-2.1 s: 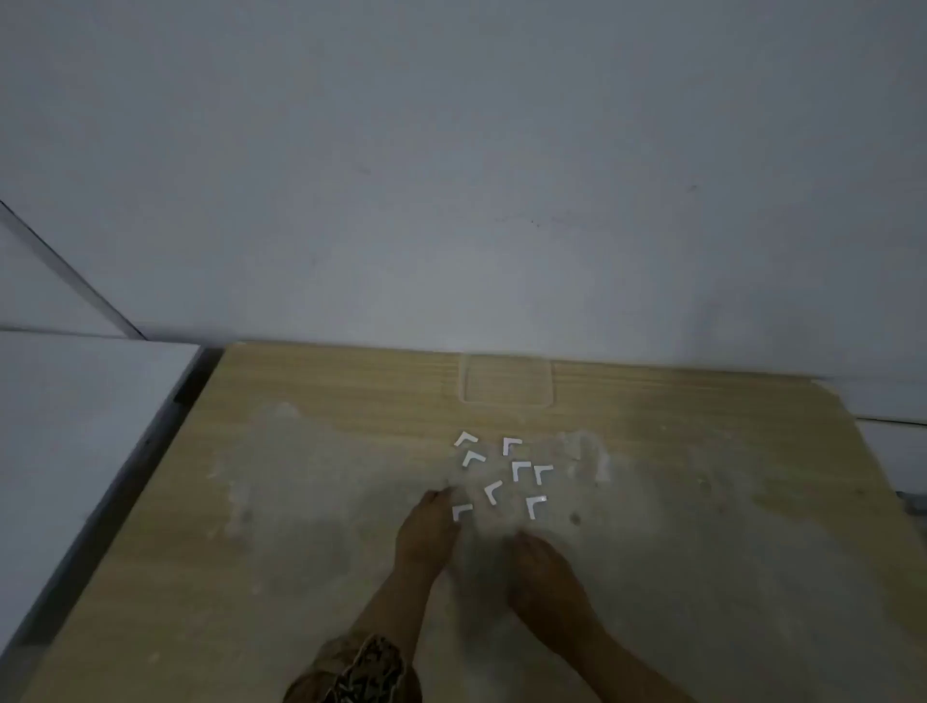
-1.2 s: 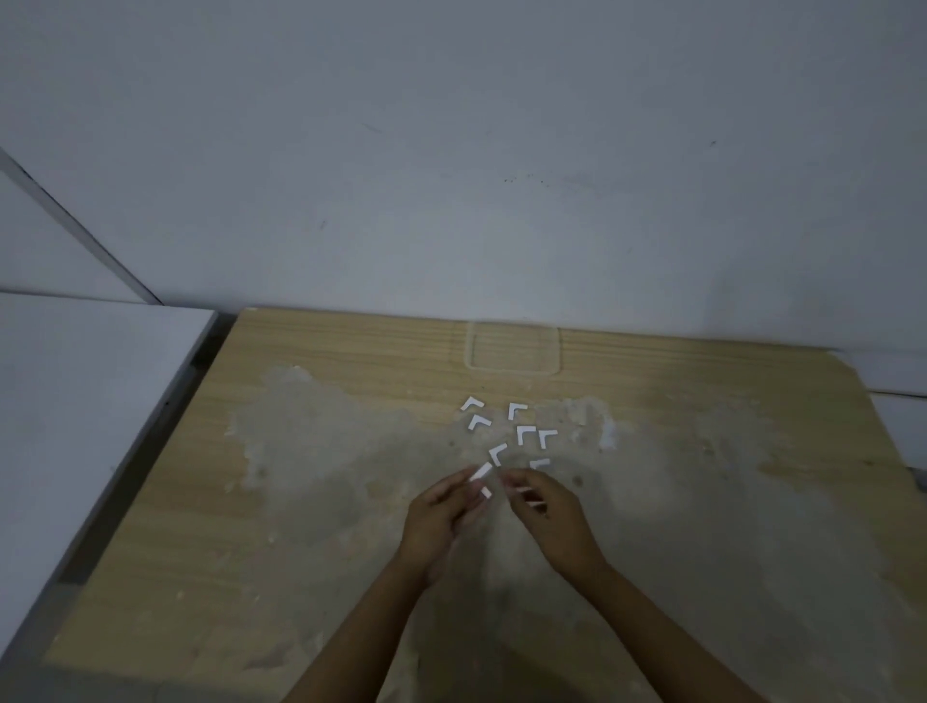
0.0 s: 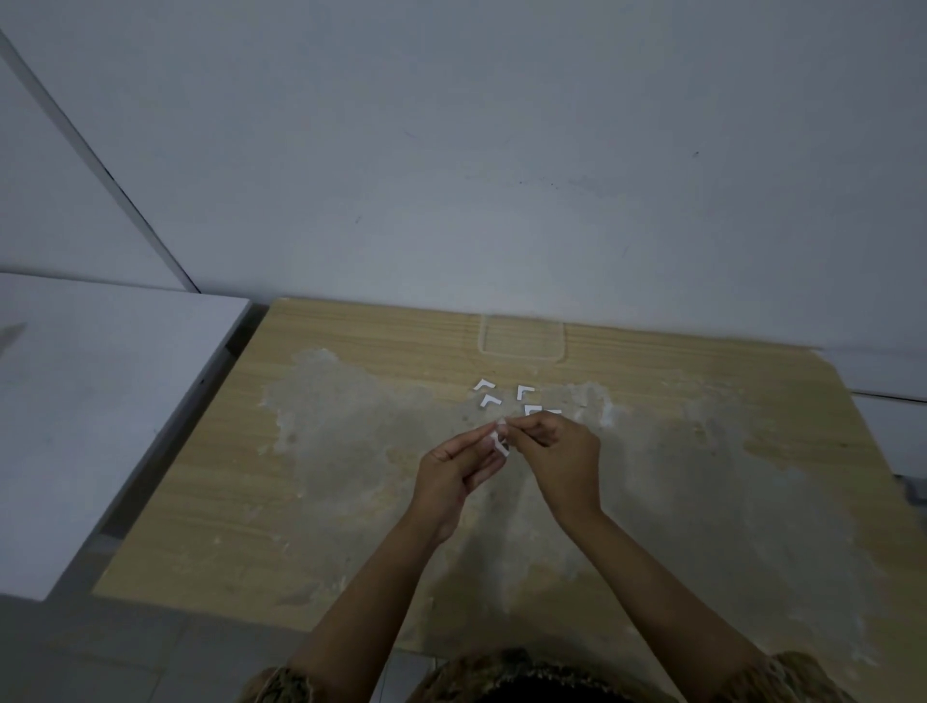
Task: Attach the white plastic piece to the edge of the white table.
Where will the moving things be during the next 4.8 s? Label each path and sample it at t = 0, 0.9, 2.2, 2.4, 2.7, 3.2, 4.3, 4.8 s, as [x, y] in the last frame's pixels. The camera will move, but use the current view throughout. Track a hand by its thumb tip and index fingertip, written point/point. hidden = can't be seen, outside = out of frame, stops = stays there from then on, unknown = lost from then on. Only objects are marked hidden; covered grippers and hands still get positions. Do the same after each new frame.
translucent plastic corner guard: [498, 438] [502, 440] [460, 472] [445, 482] [412, 489] [340, 581] outside outside
white L-shaped backing paper: [498, 441] [505, 445] [537, 526] [537, 526] [537, 526] [537, 526] hidden hidden
left hand: [492, 442]/[499, 425] [498, 439]/[506, 426] [457, 462]/[464, 448] [441, 469]/[446, 455] [403, 484]/[412, 467] [323, 578]/[334, 557] outside outside
right hand: [507, 429]/[506, 422] [516, 430]/[518, 428] [547, 491]/[539, 477] [508, 480]/[498, 466] [417, 502]/[419, 469] [341, 603]/[340, 552] outside outside

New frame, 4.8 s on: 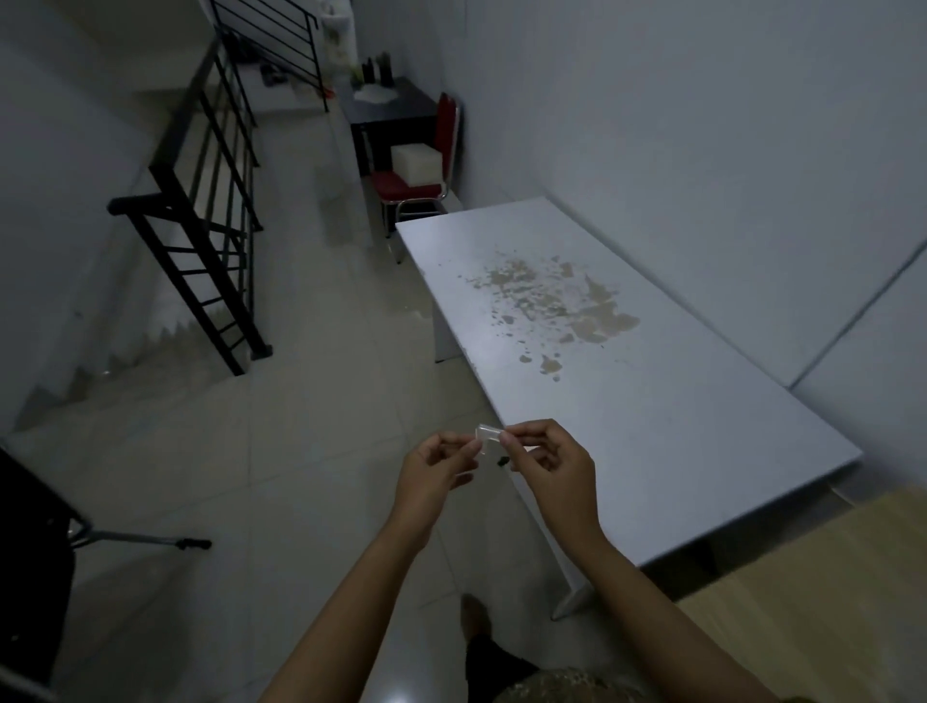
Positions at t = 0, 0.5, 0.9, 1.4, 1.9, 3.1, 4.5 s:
translucent plastic corner guard: [488, 433] [405, 297] [371, 236] [350, 188] [362, 152] [451, 136] [535, 189]
left hand: [478, 445]/[474, 445] [395, 307]/[396, 314] [363, 244]/[364, 249] [342, 191]/[344, 195] [356, 155]/[358, 157] [450, 136]/[454, 134] [536, 188]/[537, 186]
right hand: [505, 441]/[509, 436] [416, 293]/[419, 299] [379, 233]/[383, 237] [356, 187]/[358, 188] [367, 151]/[369, 153] [454, 135]/[455, 138] [529, 188]/[530, 192]

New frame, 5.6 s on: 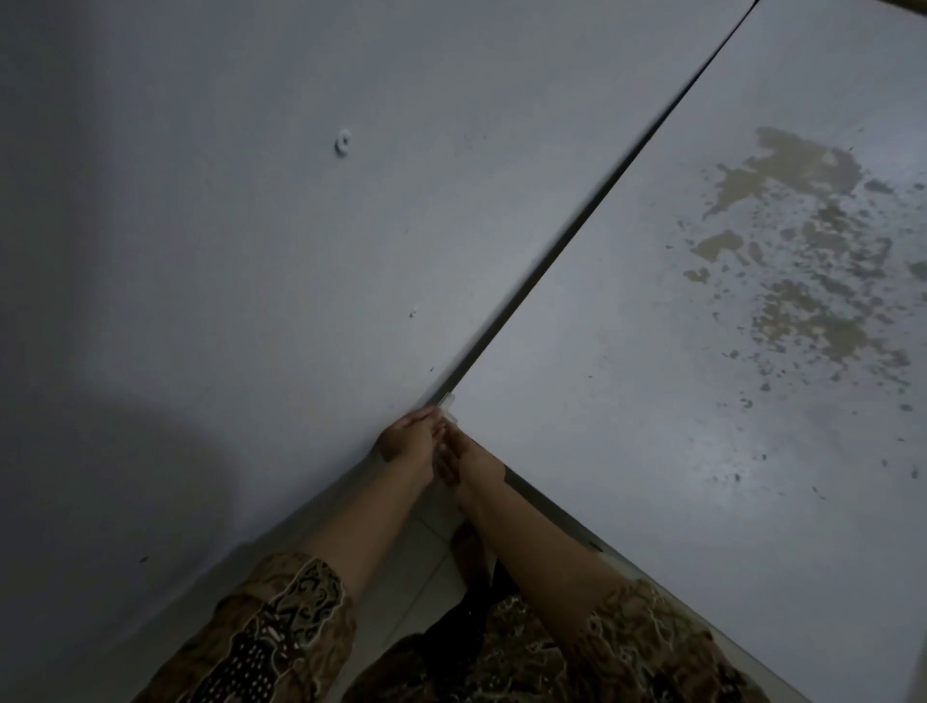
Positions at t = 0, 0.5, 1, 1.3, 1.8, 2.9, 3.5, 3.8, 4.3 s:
left hand: [442, 414]/[440, 411] [449, 415]/[443, 418] [449, 410]/[452, 413] [448, 416]/[452, 416] [455, 396]/[462, 408] [436, 402]/[449, 407] [457, 399]/[451, 404] [451, 401]/[457, 406] [451, 384]/[429, 411]

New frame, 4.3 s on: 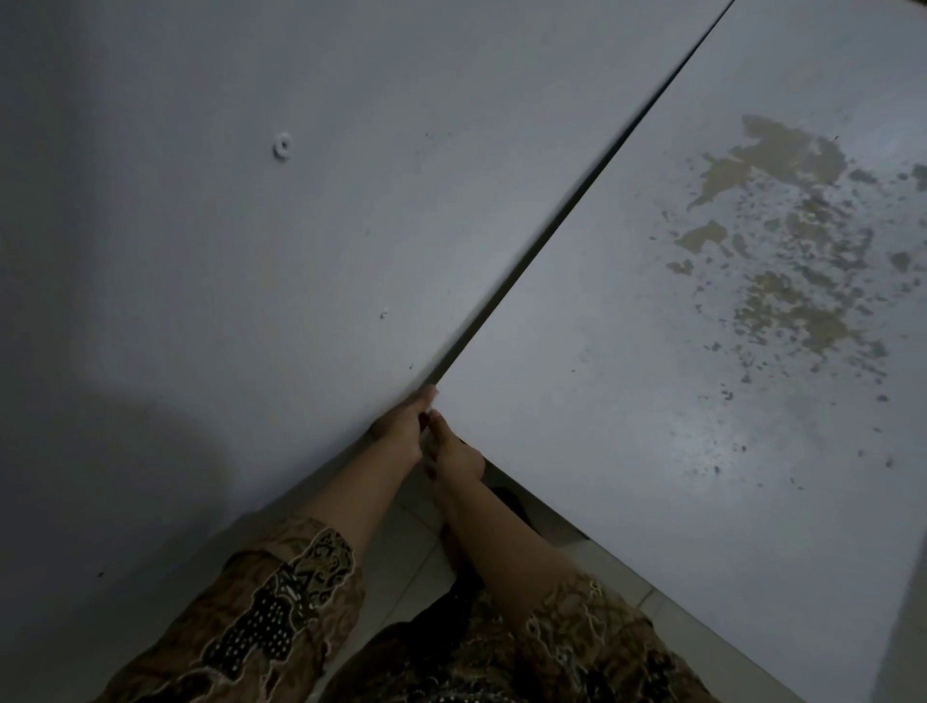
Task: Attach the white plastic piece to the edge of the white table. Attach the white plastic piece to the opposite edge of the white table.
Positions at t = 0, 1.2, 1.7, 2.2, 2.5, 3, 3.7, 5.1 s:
left hand: [433, 380]/[412, 406] [432, 392]/[434, 397] [436, 393]/[432, 412] [432, 397]/[436, 393] [423, 391]/[436, 397] [453, 453]/[469, 470] outside outside
right hand: [426, 413]/[425, 431] [420, 412]/[424, 435] [427, 408]/[425, 434] [427, 412]/[423, 437] [430, 420]/[426, 441] [499, 518]/[485, 528] outside outside

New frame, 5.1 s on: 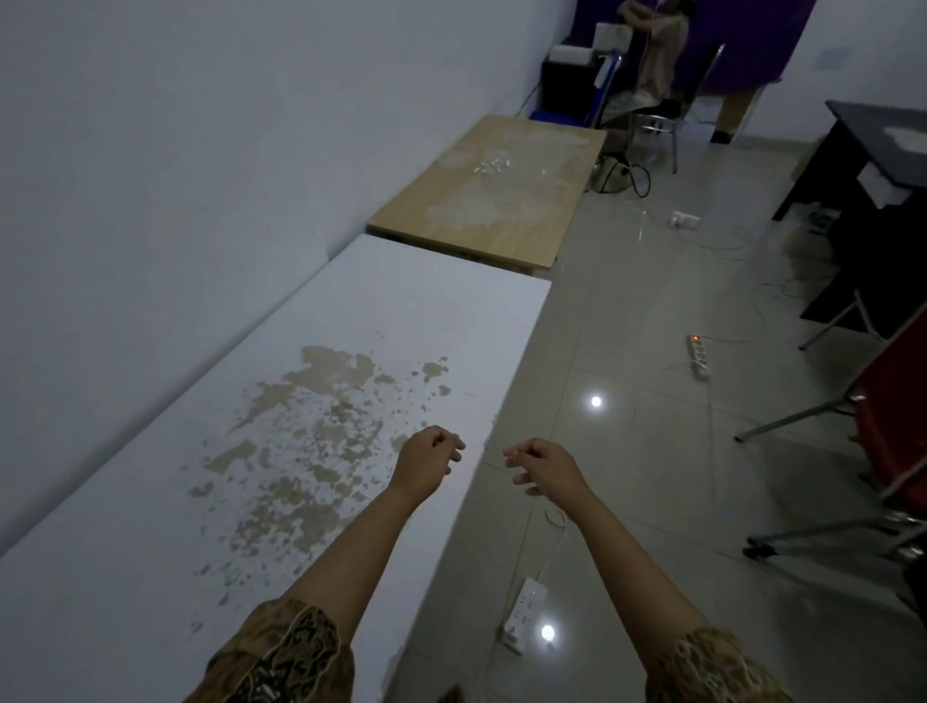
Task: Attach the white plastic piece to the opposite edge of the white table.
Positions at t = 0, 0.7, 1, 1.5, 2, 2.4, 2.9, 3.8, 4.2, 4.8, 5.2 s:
translucent plastic corner guard: hidden hidden hidden hidden [500, 167] [500, 167] [500, 167] [500, 167] [500, 167] [519, 135] [522, 118]
white L-shaped backing paper: hidden hidden hidden hidden [500, 167] [500, 167] [500, 167] [500, 167] [500, 166] [520, 133] [523, 115]
left hand: [448, 434]/[459, 449] [525, 331]/[534, 342] [580, 270]/[589, 279] [597, 218]/[602, 225] [578, 160]/[583, 167] [567, 153]/[574, 153] [543, 165]/[549, 164] [508, 160]/[501, 166] [500, 167]/[497, 169] [521, 131]/[515, 136] [523, 121]/[518, 119]
right hand: [520, 454]/[508, 458] [578, 351]/[567, 351] [621, 284]/[611, 286] [636, 221]/[626, 224] [620, 171]/[613, 174] [603, 154]/[599, 156] [573, 157]/[571, 154] [532, 160]/[520, 158] [535, 169]/[520, 165] [523, 128]/[518, 128] [526, 115]/[521, 114]

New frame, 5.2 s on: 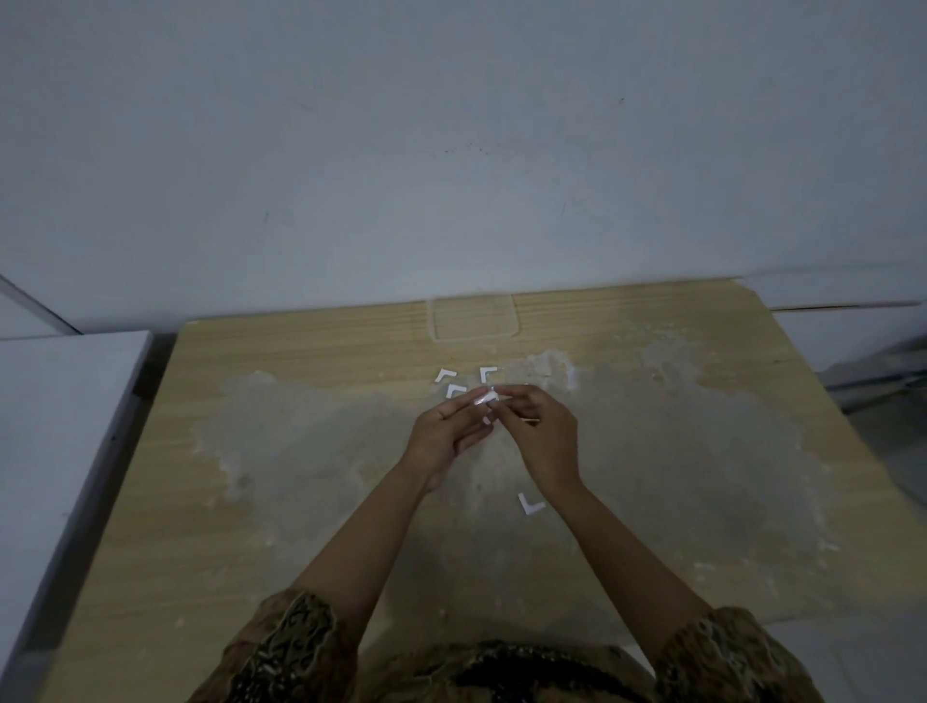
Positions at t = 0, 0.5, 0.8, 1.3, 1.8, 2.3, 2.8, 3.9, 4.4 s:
translucent plastic corner guard: [487, 401] [479, 402] [473, 407] [483, 422] [490, 418] [493, 436] [409, 518] outside outside
white L-shaped backing paper: [487, 399] [477, 402] [476, 409] [533, 503] [536, 507] [536, 507] hidden hidden hidden
left hand: [485, 410]/[490, 391] [471, 398]/[484, 385] [463, 404]/[475, 391] [478, 413]/[489, 404] [483, 409]/[496, 404] [491, 416]/[498, 421] [397, 527]/[399, 520] outside outside
right hand: [498, 405]/[499, 391] [491, 395]/[493, 394] [494, 410]/[494, 416] [542, 499]/[539, 500] [539, 445]/[533, 440] [495, 448]/[505, 437] [422, 526]/[429, 516] outside outside

